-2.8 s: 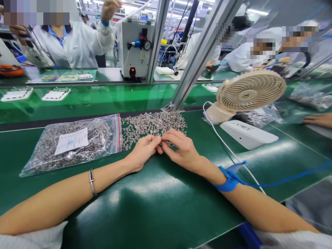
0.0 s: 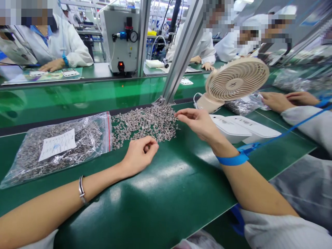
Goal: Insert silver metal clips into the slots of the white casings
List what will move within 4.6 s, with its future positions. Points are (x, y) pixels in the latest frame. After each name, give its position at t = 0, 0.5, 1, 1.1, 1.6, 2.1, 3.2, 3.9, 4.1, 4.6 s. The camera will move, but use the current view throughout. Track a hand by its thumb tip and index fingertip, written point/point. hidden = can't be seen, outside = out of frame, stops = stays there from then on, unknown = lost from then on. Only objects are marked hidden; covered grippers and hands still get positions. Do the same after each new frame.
white plastic casing: (230, 129) (230, 129) (230, 129) (230, 129) (217, 169) (167, 204) (135, 204) stops
small silver metal clip: hidden hidden hidden hidden hidden hidden (184, 132) (166, 162) (162, 168) (159, 170)
left hand: (158, 144)/(157, 148) (160, 157)/(157, 140) (165, 162)/(161, 142) (167, 164)/(162, 142) (181, 216)/(198, 201) (170, 240)/(176, 203) (162, 221)/(174, 193) (164, 220)/(173, 191) (165, 217)/(173, 190) (167, 214)/(172, 188)
right hand: (177, 116)/(176, 116) (169, 130)/(161, 130) (198, 110)/(207, 98) (212, 119)/(233, 109) (233, 182)/(233, 157) (182, 131)/(178, 130) (188, 135)/(181, 131) (169, 161)/(165, 162) (168, 166)/(165, 172) (164, 168)/(162, 173)

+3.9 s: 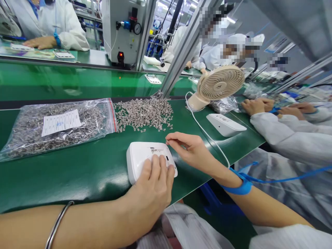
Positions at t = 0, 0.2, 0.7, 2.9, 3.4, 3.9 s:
white plastic casing: (226, 124) (226, 124) (226, 124) (226, 125) (134, 180) (139, 180)
small silver metal clip: (167, 142) (164, 145) (160, 149) hidden hidden hidden
right hand: (170, 140)/(166, 142) (169, 143)/(166, 149) (165, 147)/(163, 151) (220, 132)/(232, 123) (166, 141)/(162, 136) (149, 134)/(142, 136)

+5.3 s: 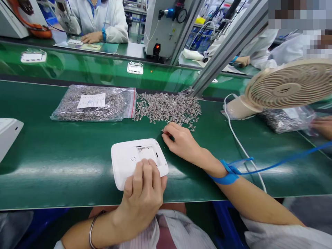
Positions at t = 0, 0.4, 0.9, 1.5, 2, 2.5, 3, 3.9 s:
white plastic casing: (139, 163) (139, 163) (139, 163) (140, 163) (137, 164) (108, 153) (26, 151) (26, 151)
small silver metal clip: (162, 131) (157, 136) (149, 147) (152, 147) (147, 149) hidden hidden hidden
left hand: (162, 176)/(152, 160) (163, 175)/(152, 161) (163, 177)/(152, 161) (164, 176)/(153, 161) (160, 175)/(152, 162) (132, 162)/(122, 144) (116, 167)/(108, 148) (189, 141)/(182, 118)
right hand: (165, 133)/(163, 138) (163, 136)/(158, 141) (154, 146)/(151, 152) (157, 146)/(152, 150) (155, 155)/(150, 159) (157, 146)/(151, 143) (157, 150)/(151, 149) (189, 120)/(187, 119)

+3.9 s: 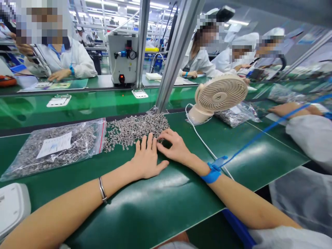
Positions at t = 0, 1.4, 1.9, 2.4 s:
right hand: (159, 141)/(158, 139) (158, 140)/(166, 144) (170, 131)/(167, 131) (176, 129)/(177, 132)

